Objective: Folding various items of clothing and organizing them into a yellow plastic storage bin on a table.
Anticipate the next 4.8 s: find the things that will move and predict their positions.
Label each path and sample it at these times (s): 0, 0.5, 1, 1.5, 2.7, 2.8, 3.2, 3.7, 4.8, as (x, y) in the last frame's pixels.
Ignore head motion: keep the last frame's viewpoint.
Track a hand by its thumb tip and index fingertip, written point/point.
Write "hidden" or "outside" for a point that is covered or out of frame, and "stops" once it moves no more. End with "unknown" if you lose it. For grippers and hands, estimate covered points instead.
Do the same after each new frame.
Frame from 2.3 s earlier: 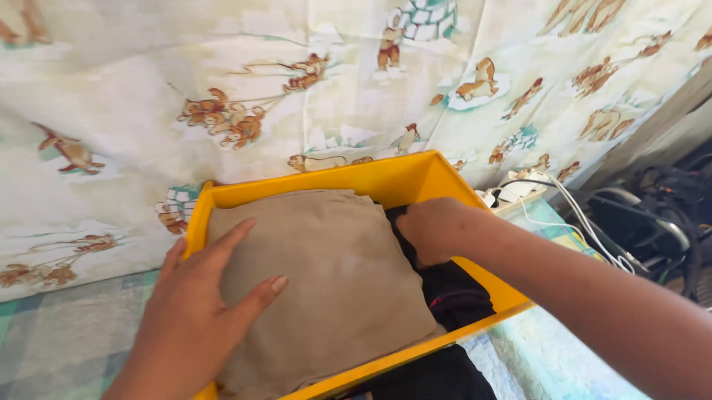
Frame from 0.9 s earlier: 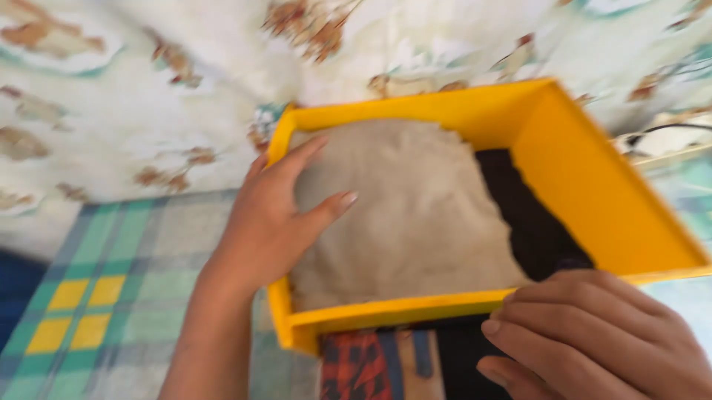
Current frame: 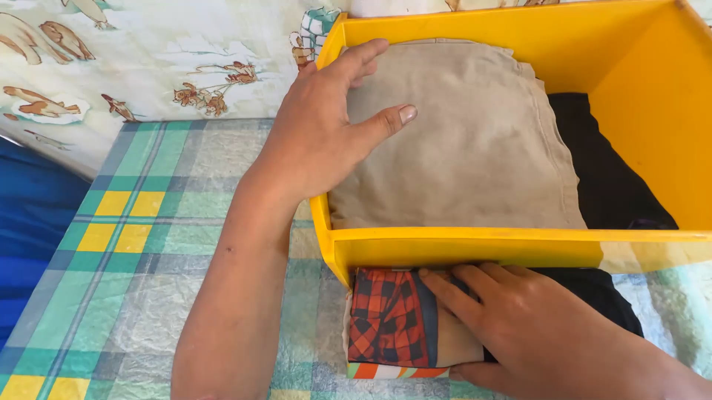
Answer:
black shirt with red plaid print: (478, 317) (478, 317) (478, 317) (478, 317) (528, 338) (525, 337) (514, 335) (507, 334) outside
left hand: (410, 115)/(385, 42) (410, 113)/(385, 40) (409, 112)/(384, 41) (408, 112)/(387, 41) (400, 101)/(382, 44) (400, 100)/(380, 47) (396, 101)/(378, 49) (399, 99)/(381, 49) (529, 224)/(430, 275)
right hand: (452, 374)/(428, 277) (438, 340)/(423, 307) (426, 326)/(421, 301) (420, 326)/(417, 302) (440, 325)/(431, 299) (440, 324)/(434, 299) (449, 319)/(437, 278) (471, 310)/(459, 272) outside

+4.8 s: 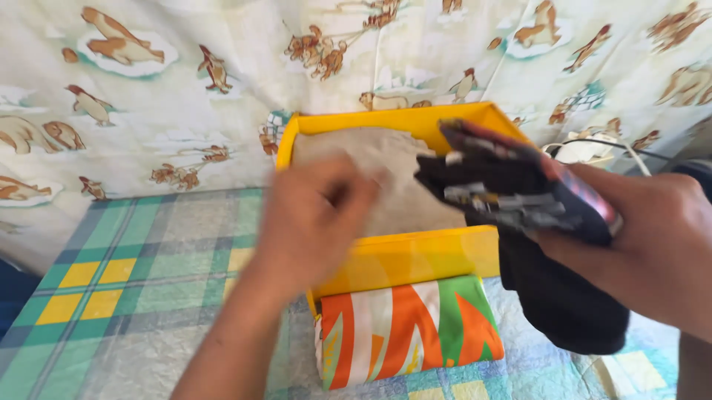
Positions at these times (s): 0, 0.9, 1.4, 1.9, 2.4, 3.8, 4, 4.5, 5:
black shirt with red plaid print: (545, 239) (442, 202) (450, 190) (511, 132) (494, 145) (482, 202) (481, 208) (497, 192) (495, 193)
left hand: (403, 197)/(365, 232) (445, 208)/(445, 184) (434, 186)/(434, 155) (492, 61)/(484, 61) (483, 86)/(475, 90) (488, 181)/(463, 168) (481, 189)/(461, 169) (534, 207)/(500, 216) (525, 222)/(502, 204)
right hand: (537, 227)/(543, 198) (467, 276)/(524, 142) (521, 268)/(538, 146) (581, 175)/(566, 149) (569, 191)/(539, 155) (533, 223)/(507, 204) (523, 234)/(497, 203) (517, 225)/(517, 236) (517, 228)/(530, 238)

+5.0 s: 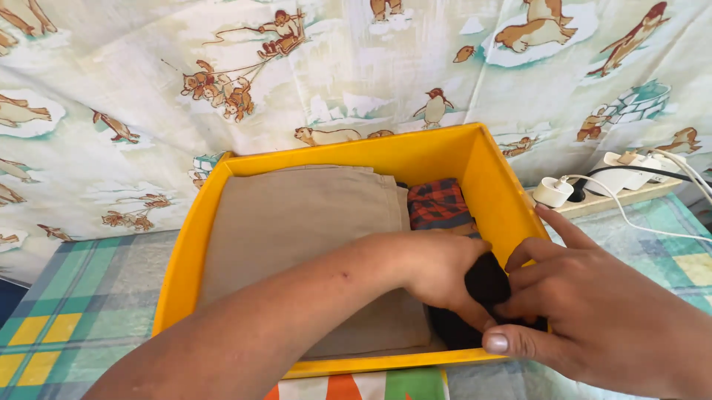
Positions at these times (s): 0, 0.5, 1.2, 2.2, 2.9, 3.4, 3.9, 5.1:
black shirt with red plaid print: (467, 267) (460, 259) (473, 270) (471, 266) (435, 272) stops
orange, green and white patterned shirt: (358, 387) (358, 387) (358, 387) (358, 387) (358, 387) (358, 387) (358, 387) (368, 397)
left hand: (492, 339)/(484, 275) (480, 355)/(489, 262) (511, 325)/(475, 228) (504, 306)/(469, 215) (323, 362)/(326, 260) (194, 399)/(155, 336) outside/(155, 336) outside
right hand: (480, 343)/(516, 339) (520, 247)/(480, 276) (509, 261)/(455, 238) (548, 252)/(466, 205) (481, 292)/(462, 214) (487, 261)/(486, 205) (536, 220)/(542, 206) outside/(444, 374)

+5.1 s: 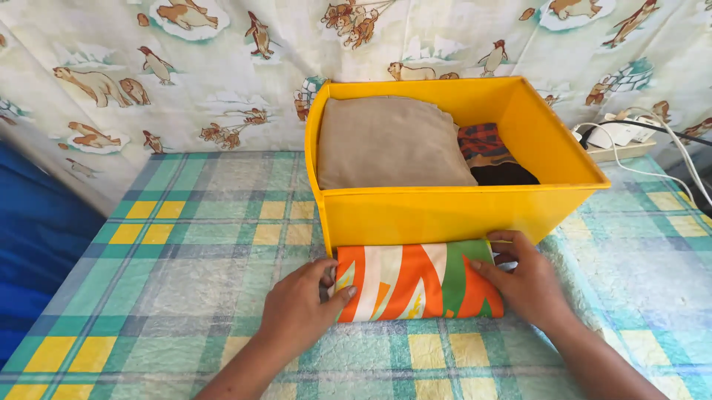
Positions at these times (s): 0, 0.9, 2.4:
orange, green and white patterned shirt: (416, 281) (418, 294) (428, 336)
left hand: (351, 290)/(335, 266) (360, 289)/(350, 258) (373, 342)/(355, 287)
right hand: (476, 267)/(489, 239) (468, 277)/(466, 259) (470, 358)/(458, 310)

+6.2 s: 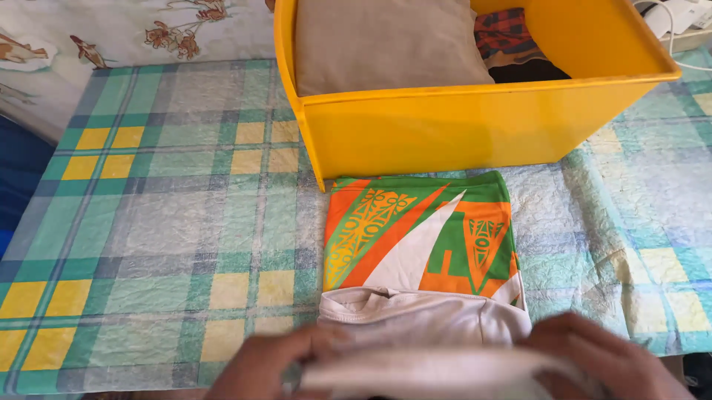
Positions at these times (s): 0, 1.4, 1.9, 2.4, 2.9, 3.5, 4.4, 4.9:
orange, green and white patterned shirt: (423, 283) (427, 297) (425, 285) (428, 286) (424, 263) (427, 258) (420, 256) (428, 275)
left hand: (332, 373)/(350, 329) (336, 386)/(355, 375) (336, 295)/(342, 282) (336, 288)/(339, 270) (336, 240)/(335, 232) (333, 230)/(329, 219) (403, 295)/(387, 216) (378, 320)/(373, 234)
right hand: (536, 362)/(516, 335) (541, 393)/(509, 368) (514, 301)/(498, 274) (518, 291)/(498, 270) (496, 241)/(481, 227) (498, 222)/(483, 205) (432, 281)/(427, 212) (444, 266)/(436, 228)

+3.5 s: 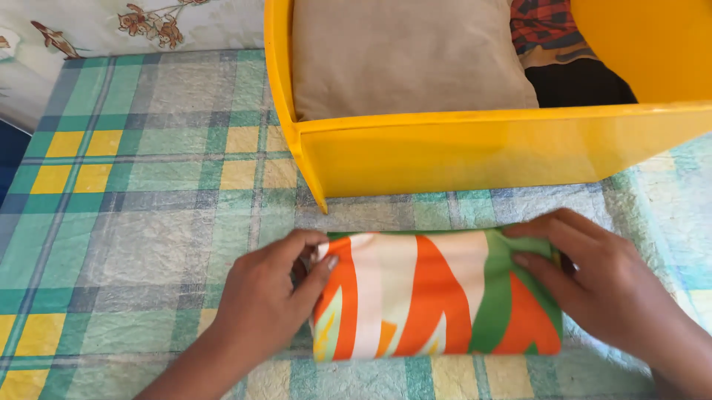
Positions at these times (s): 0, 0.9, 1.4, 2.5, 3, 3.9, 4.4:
orange, green and white patterned shirt: (436, 294) (428, 294) (437, 316) (456, 340) (542, 328) outside outside
left hand: (329, 258)/(325, 243) (408, 341)/(390, 246) (378, 368)/(374, 266) (383, 301)/(391, 255) (507, 317)/(513, 124) unknown
right hand: (520, 254)/(502, 231) (440, 321)/(438, 241) (455, 307)/(447, 257) (475, 341)/(455, 297) (500, 295)/(469, 255) unknown

